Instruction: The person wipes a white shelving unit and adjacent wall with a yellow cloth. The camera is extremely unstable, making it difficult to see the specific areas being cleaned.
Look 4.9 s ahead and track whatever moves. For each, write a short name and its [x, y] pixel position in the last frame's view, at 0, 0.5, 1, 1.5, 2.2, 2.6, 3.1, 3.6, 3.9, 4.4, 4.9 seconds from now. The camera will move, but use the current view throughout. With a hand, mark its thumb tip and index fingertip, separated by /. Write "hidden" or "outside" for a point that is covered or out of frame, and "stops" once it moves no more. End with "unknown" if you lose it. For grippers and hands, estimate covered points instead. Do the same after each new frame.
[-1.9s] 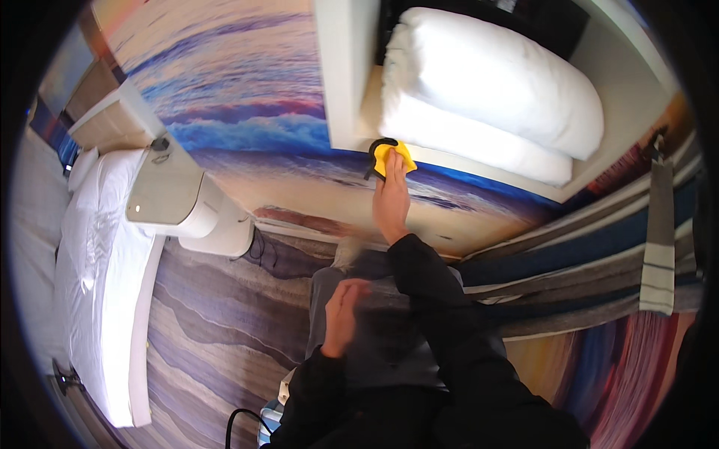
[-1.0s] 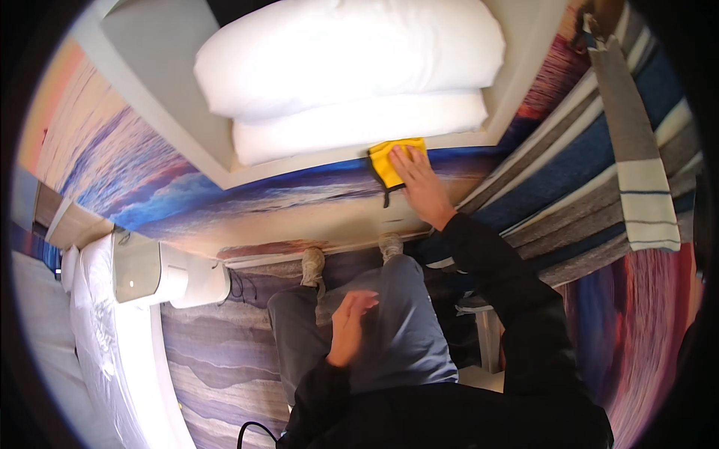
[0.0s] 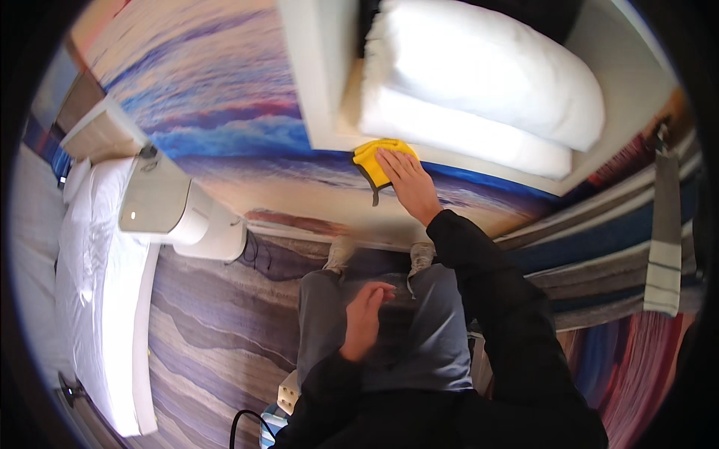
yellow cloth with black trim: [382, 161] [541, 193] [370, 160] [347, 161] [537, 187] [344, 157] [423, 165] [599, 141] [568, 177] [629, 111] [602, 128]
left hand: [380, 290]/[391, 288] [452, 300]/[458, 302] [404, 293]/[412, 293] [366, 286]/[377, 285] [458, 293]/[464, 295] [405, 295]/[411, 293] [382, 288]/[392, 286] [550, 280]/[553, 283] [534, 290]/[540, 292] [523, 294]/[531, 291] [512, 290]/[519, 288]
right hand: [398, 178]/[382, 153] [528, 210]/[539, 187] [380, 184]/[371, 152] [366, 178]/[348, 154] [516, 205]/[532, 182] [357, 179]/[346, 151] [424, 187]/[422, 159] [580, 161]/[603, 138] [548, 190]/[571, 170] [602, 120]/[622, 113] [582, 136]/[584, 134]

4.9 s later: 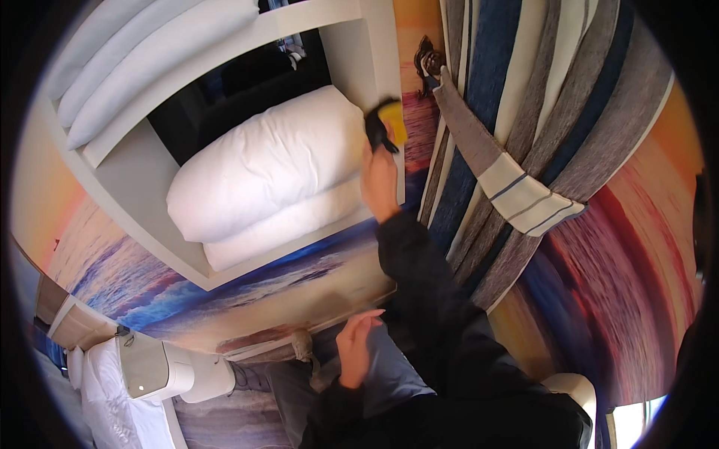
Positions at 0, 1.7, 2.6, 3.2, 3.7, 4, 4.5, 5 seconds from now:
yellow cloth with black trim: [386, 123] [346, 230] [249, 296] [118, 207] [100, 175] [167, 241] [214, 293] [200, 275]
left hand: [369, 320]/[381, 313] [297, 346]/[305, 338] [256, 410]/[267, 402] [199, 353]/[207, 345] [122, 337]/[134, 331] [111, 319]/[123, 314] [118, 350]/[127, 347] [121, 324]/[132, 319]
right hand: [369, 150]/[376, 143] [333, 232]/[343, 232] [245, 292]/[245, 292] [132, 235]/[109, 210] [115, 205]/[91, 174] [178, 271]/[155, 242] [212, 283]/[211, 284] [210, 259]/[204, 260]

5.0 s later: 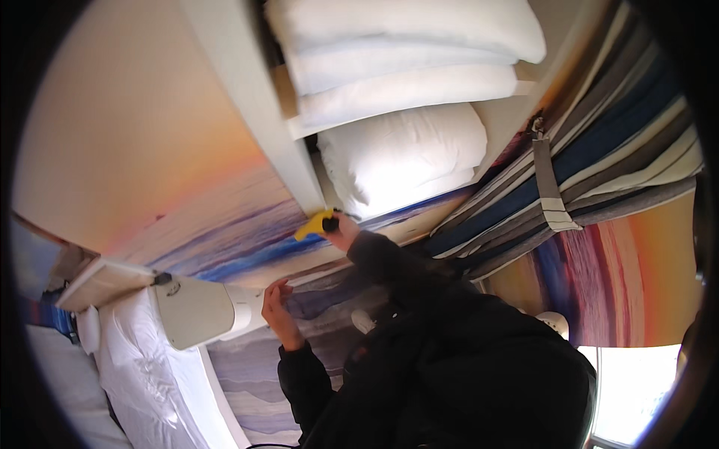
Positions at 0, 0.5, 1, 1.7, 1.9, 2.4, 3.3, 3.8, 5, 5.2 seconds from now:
yellow cloth with black trim: [318, 224] [505, 154] [478, 169] [401, 147] [336, 158] [329, 192] [229, 212] [321, 215] [366, 231] [521, 206]
left hand: [273, 288]/[284, 280] [451, 210]/[456, 211] [457, 217]/[460, 216] [358, 258]/[364, 249] [320, 275]/[326, 265] [270, 308]/[276, 298] [217, 279]/[224, 272] [155, 281]/[164, 277] [219, 291]/[223, 281] [228, 298]/[232, 289]
right hand: [331, 211]/[322, 211] [518, 155]/[509, 145] [478, 167]/[470, 173] [401, 154]/[394, 152] [336, 160]/[335, 160] [322, 203]/[323, 197] [240, 209]/[241, 211] [340, 214]/[333, 216] [377, 213]/[376, 226] [446, 199]/[437, 202]

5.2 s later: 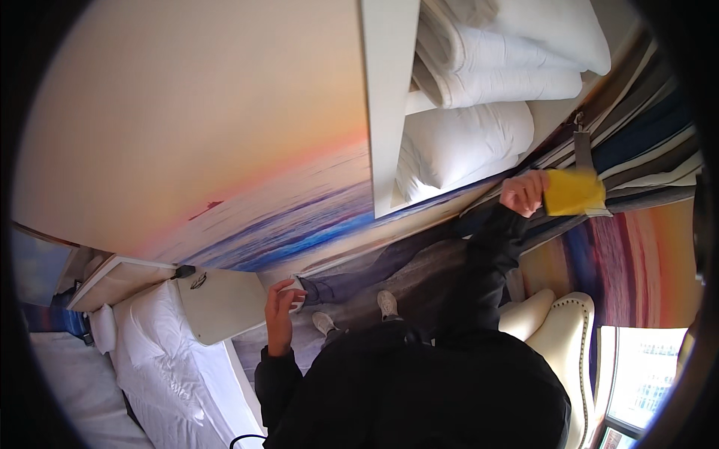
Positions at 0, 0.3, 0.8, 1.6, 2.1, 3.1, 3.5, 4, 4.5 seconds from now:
yellow cloth with black trim: [573, 192] [434, 224] [455, 239] [95, 182] [106, 150] [314, 21] [85, 168] [85, 195] [350, 24]
left hand: [290, 292]/[292, 281] [303, 279]/[301, 268] [256, 280]/[266, 274] [203, 310]/[211, 303] [200, 296]/[207, 289] [241, 272]/[246, 259] [196, 292]/[201, 282] [181, 292]/[187, 285] [301, 262]/[314, 259]
right hand: [506, 182]/[497, 185] [453, 214]/[450, 227] [448, 230]/[457, 225] [112, 217]/[108, 215] [124, 193]/[121, 190] [287, 46]/outside [96, 200]/[92, 201] [104, 218]/[83, 207] [342, 50]/outside

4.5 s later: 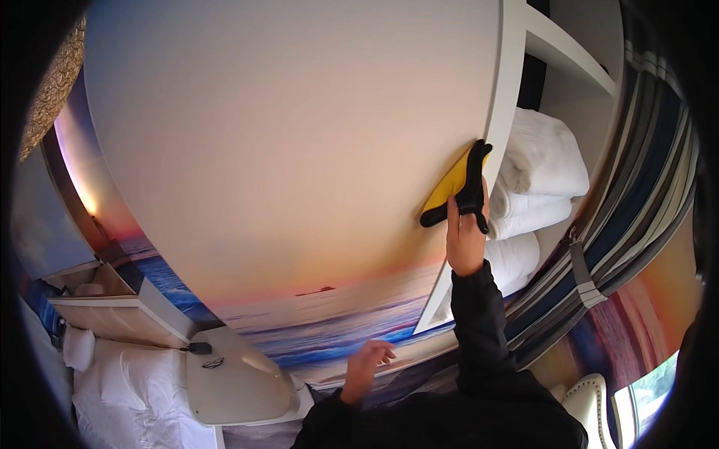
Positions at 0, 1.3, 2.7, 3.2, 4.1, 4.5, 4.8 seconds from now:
yellow cloth with black trim: [461, 187] [237, 245] [246, 197] [200, 243] [459, 187] [336, 183] [175, 220]
left hand: [380, 350]/[390, 348] [257, 356]/[266, 352] [255, 369]/[265, 364] [229, 380]/[238, 374] [362, 347]/[370, 343] [313, 363]/[321, 358] [251, 368]/[260, 362]
right hand: [452, 202]/[471, 174] [246, 283]/[241, 270] [227, 240]/[237, 228] [200, 279]/[202, 273] [441, 215]/[462, 180] [321, 220]/[344, 167] [175, 260]/[171, 247]

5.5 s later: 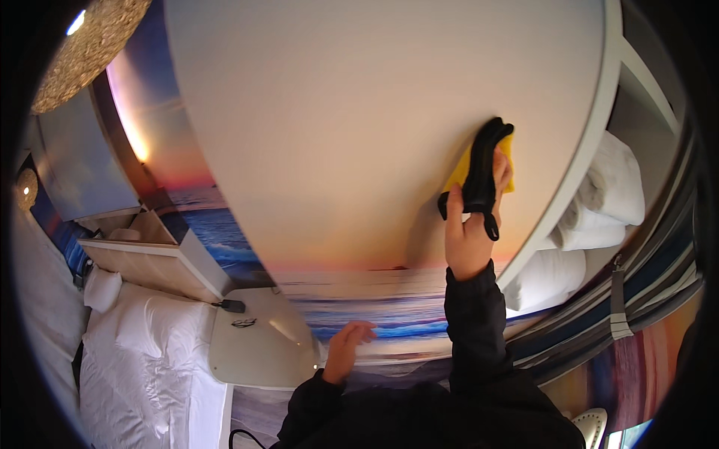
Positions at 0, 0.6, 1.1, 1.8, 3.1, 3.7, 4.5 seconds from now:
yellow cloth with black trim: [481, 168] [539, 187] [361, 173] [284, 233] [292, 177] [355, 251] [519, 221]
left hand: [361, 329]/[372, 327] [400, 332]/[410, 329] [304, 338]/[315, 333] [295, 339]/[306, 337] [303, 342]/[311, 338] [314, 343]/[323, 341] [403, 337]/[410, 332]
right hand: [460, 191]/[499, 150] [525, 198]/[525, 191] [344, 197]/[378, 151] [282, 264]/[273, 240] [286, 215]/[287, 188] [340, 275]/[343, 258] [497, 237]/[526, 213]

